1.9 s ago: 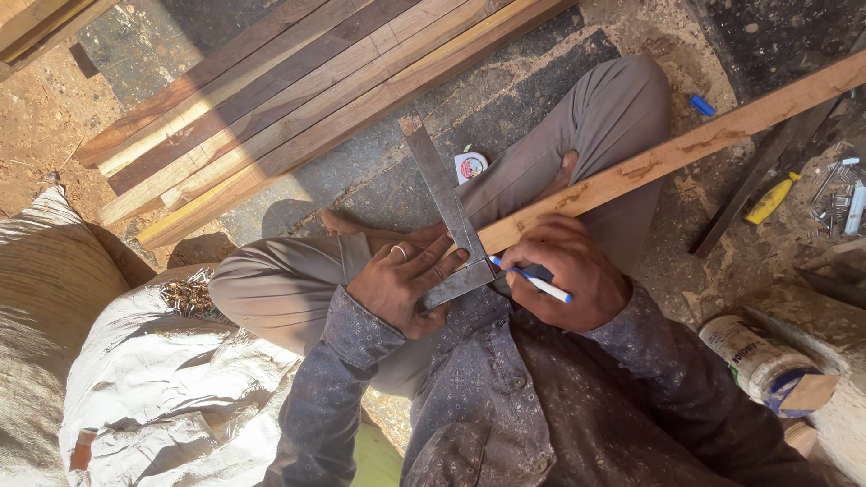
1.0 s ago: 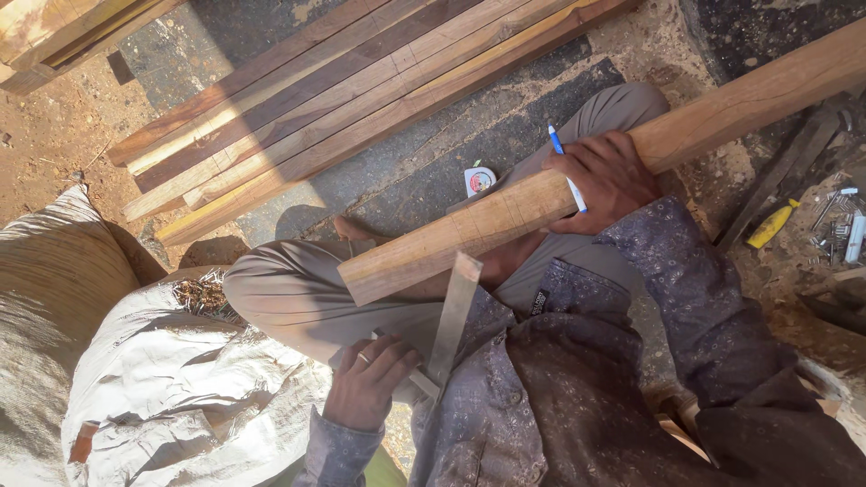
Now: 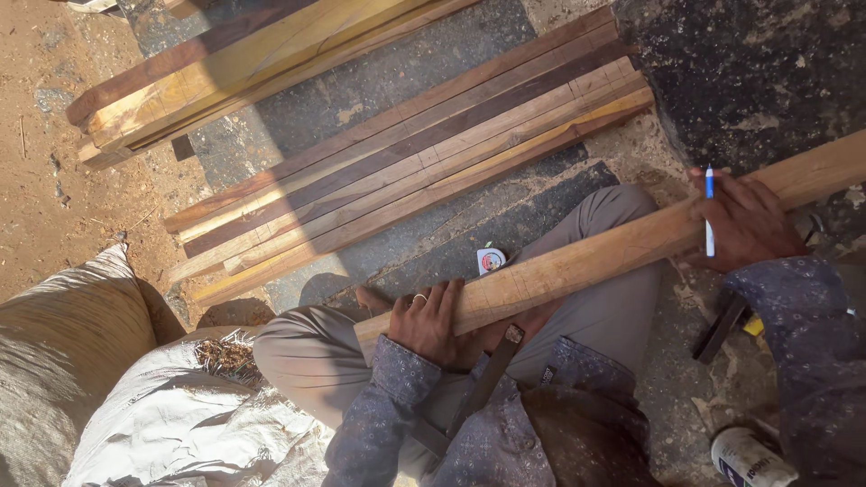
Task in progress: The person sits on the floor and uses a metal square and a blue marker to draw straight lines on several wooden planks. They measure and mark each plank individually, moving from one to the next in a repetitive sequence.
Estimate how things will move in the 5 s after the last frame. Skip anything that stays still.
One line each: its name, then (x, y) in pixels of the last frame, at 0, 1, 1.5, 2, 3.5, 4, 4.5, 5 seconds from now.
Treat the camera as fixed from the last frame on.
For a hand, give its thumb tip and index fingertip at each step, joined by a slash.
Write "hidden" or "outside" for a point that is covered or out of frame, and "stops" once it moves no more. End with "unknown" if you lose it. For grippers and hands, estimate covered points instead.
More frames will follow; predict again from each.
blue and white marker pen: (709, 212) outside outside outside outside outside outside (573, 276)
light brown wooden plank: (636, 243) outside outside outside stops
left hand: (463, 323)/(452, 274) (332, 176)/(304, 154) (336, 171)/(303, 146) (340, 173)/(306, 149) (337, 175)/(307, 150) (326, 166)/(293, 145) (329, 167)/(301, 150) (335, 172)/(312, 150)
right hand: (678, 264)/(693, 208) outside (295, 1)/outside outside (355, 15)/outside (327, 28)/outside (332, 52)/outside (527, 283)/(552, 268)

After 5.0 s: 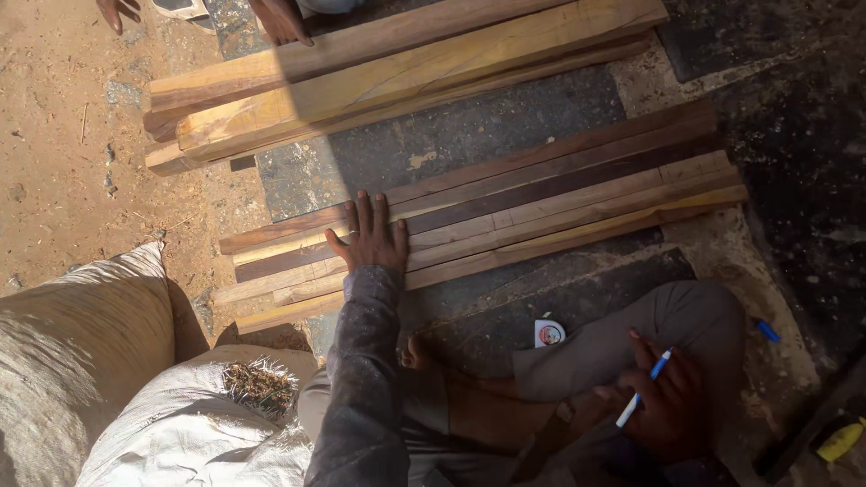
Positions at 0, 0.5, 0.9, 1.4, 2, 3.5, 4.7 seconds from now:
metal try square: (541, 446) (541, 446) (541, 446) (541, 446) (541, 446) (727, 316) (731, 304)
blue and white marker pen: (644, 387) (665, 362) (663, 359) (757, 367) (521, 444) (790, 401) (782, 348)
brown wooden plank with yellow edge and knot: (501, 257) (501, 257) (479, 257) (425, 351) (467, 386) (509, 351) (676, 344)
left hand: (396, 219)/(375, 190) (442, 276)/(429, 235) (426, 283)/(440, 252) (382, 376)/(370, 340) (409, 398)/(399, 375) (662, 333)/(664, 290) (654, 331)/(670, 285)
right hand: (591, 381)/(621, 372) (622, 356)/(645, 352) (625, 353)/(648, 352) (713, 344)/(734, 334) (513, 452)/(509, 444) (780, 404)/(767, 362) (752, 337)/(763, 320)

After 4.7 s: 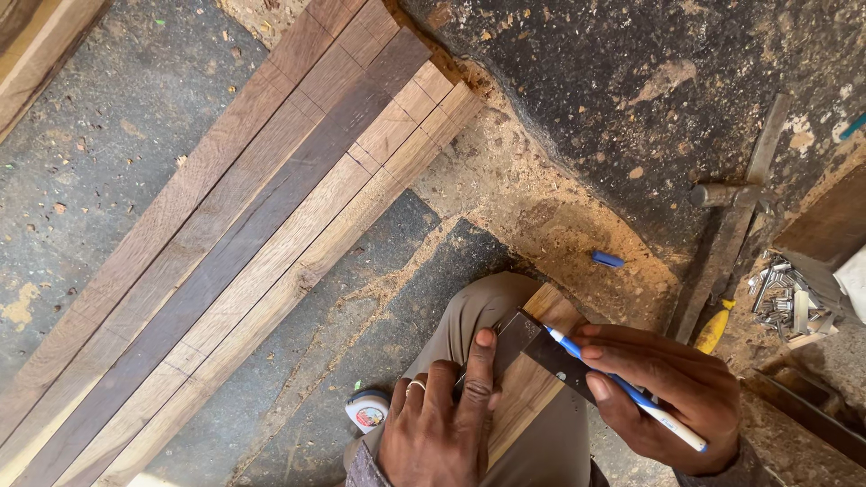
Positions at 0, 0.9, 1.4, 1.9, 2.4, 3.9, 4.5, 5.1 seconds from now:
metal try square: (552, 356) (553, 352) (559, 363) (541, 386) (538, 386) (545, 446) outside (525, 458)
blue and white marker pen: (625, 388) (628, 386) (696, 444) (631, 422) (613, 413) (671, 377) (563, 298) (567, 324)
brown wooden plank with yellow edge and knot: (521, 392) (519, 395) (523, 386) (512, 405) (516, 411) (499, 338) (341, 472) outside
left hand: (491, 395)/(481, 333) (493, 397)/(484, 334) (494, 400)/(484, 336) (483, 412)/(474, 359) (487, 413)/(478, 357) (477, 365)/(465, 316) (468, 409)/(445, 351) outside
right hand: (592, 373)/(596, 345) (591, 371)/(596, 343) (643, 408)/(640, 392) (594, 406)/(597, 378) (578, 399)/(580, 373) (650, 375)/(637, 342) (527, 319)/(532, 280) (534, 333)/(542, 306)

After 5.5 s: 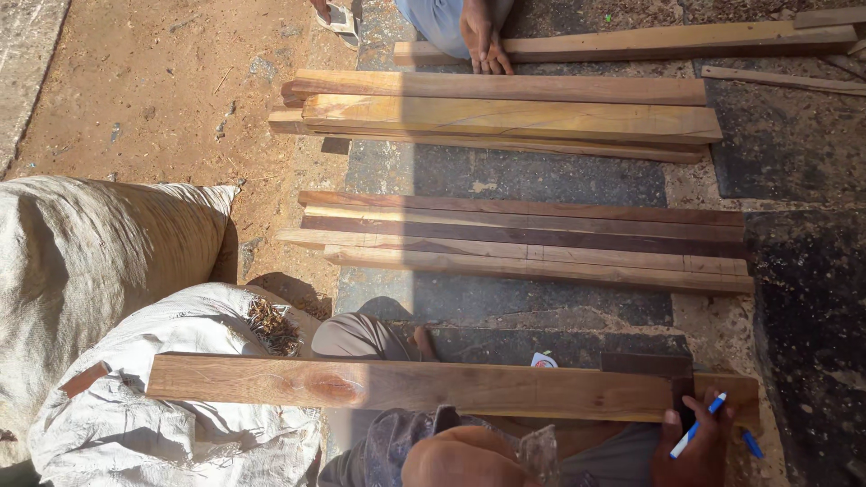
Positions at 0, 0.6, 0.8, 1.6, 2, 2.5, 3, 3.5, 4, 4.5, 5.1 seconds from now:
metal try square: (682, 390) (679, 392) (677, 411) (679, 374) (665, 385) (666, 399) (667, 404) (661, 391) (647, 392) (566, 415) hidden
blue and white marker pen: (698, 425) (695, 430) (702, 439) (692, 412) (673, 431) (697, 433) (705, 353) (768, 312) (704, 421) (644, 362) (576, 301)
brown wooden plank with yellow edge and knot: (453, 388) (453, 388) (453, 388) (453, 388) (461, 368) (495, 361) (484, 363) (466, 356) (464, 362) (489, 350) (453, 368)
left hand: (514, 443)/(504, 446) (461, 450)/(453, 453) unknown
right hand: (668, 413)/(691, 400) (668, 397)/(686, 395) (674, 397)/(687, 391) (661, 397)/(681, 384) (642, 428)/(664, 404) (683, 430)/(687, 402) (683, 370)/(704, 327) (725, 314)/(741, 290) (665, 409)/(689, 392) (606, 378)/(626, 347) (545, 325)/(559, 285)

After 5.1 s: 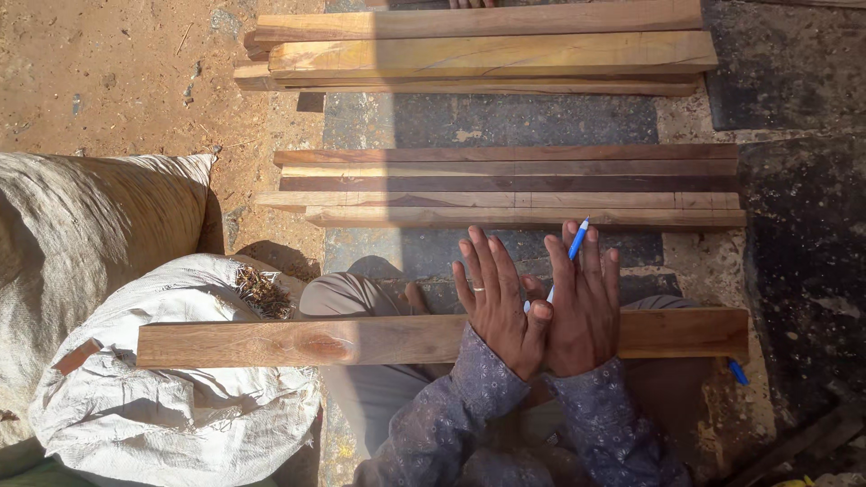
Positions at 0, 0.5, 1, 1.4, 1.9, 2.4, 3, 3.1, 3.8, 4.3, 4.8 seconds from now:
metal try square: hidden hidden hidden hidden (515, 398) (591, 409) (678, 361) (678, 365) (690, 347) (684, 347) (703, 326)
blue and white marker pen: (566, 262) (586, 265) (572, 74) (684, 214) (607, 416) (670, 479) (691, 468) (689, 464) (711, 407) (713, 403) (754, 340)
brown wooden plank with yellow edge and knot: (444, 338) (444, 338) (444, 338) (444, 338) (444, 338) (444, 338) (530, 287) (538, 280) (567, 272) (558, 278) (553, 279)
left hand: (525, 297)/(478, 241) (505, 294)/(474, 249) (554, 323)/(537, 279) (517, 394)/(527, 379) (521, 327)/(515, 304) (562, 392)/(573, 353) (663, 324)/(680, 304) (664, 325)/(680, 305) (666, 320)/(692, 291) (651, 323)/(680, 288) (649, 323)/(677, 291)
right hand: (533, 288)/(548, 248) (541, 279)/(575, 221) (661, 28)/(554, 63) (667, 218)/(645, 198) (575, 412)/(583, 399) (634, 463)/outside (656, 447)/(669, 464) (649, 443)/(667, 457) (663, 387)/(689, 392) (666, 380)/(688, 387) (746, 348)/(741, 333)

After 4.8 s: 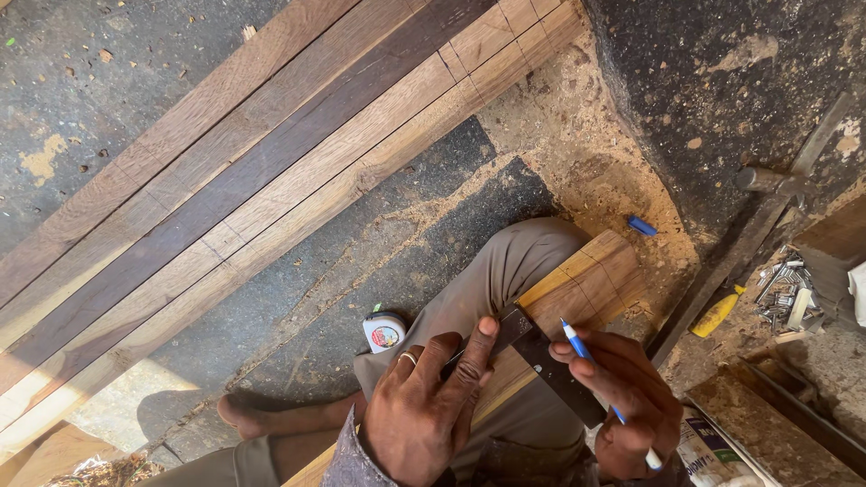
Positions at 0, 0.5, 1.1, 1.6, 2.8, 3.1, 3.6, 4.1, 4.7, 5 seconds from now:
metal try square: (544, 357) (540, 359) (542, 369) (535, 370) (530, 366) (539, 381) (479, 436) outside outside outside
blue and white marker pen: (609, 392) (590, 389) (658, 418) (598, 396) (610, 411) (609, 393) (719, 471) (423, 462) (463, 408) (467, 391)
brown wooden plank with yellow edge and knot: (332, 463) (321, 471) (316, 473) (319, 477) (312, 483) outside outside outside outside (352, 468)
left hand: (483, 381)/(488, 324) (483, 379)/(489, 323) (475, 387)/(482, 329) (466, 388)/(483, 333) (466, 384)/(481, 326) (469, 389)/(489, 335) (411, 442)/(385, 394) outside/(324, 476) outside outside
right hand: (602, 427)/(590, 386) (577, 382)/(577, 351) (639, 409)/(636, 382) (583, 393)/(587, 358) (585, 389)/(583, 364) (585, 382)/(588, 358) outside/(684, 402) (400, 486)/(401, 452) (444, 395)/(444, 423) (455, 384)/(456, 399)

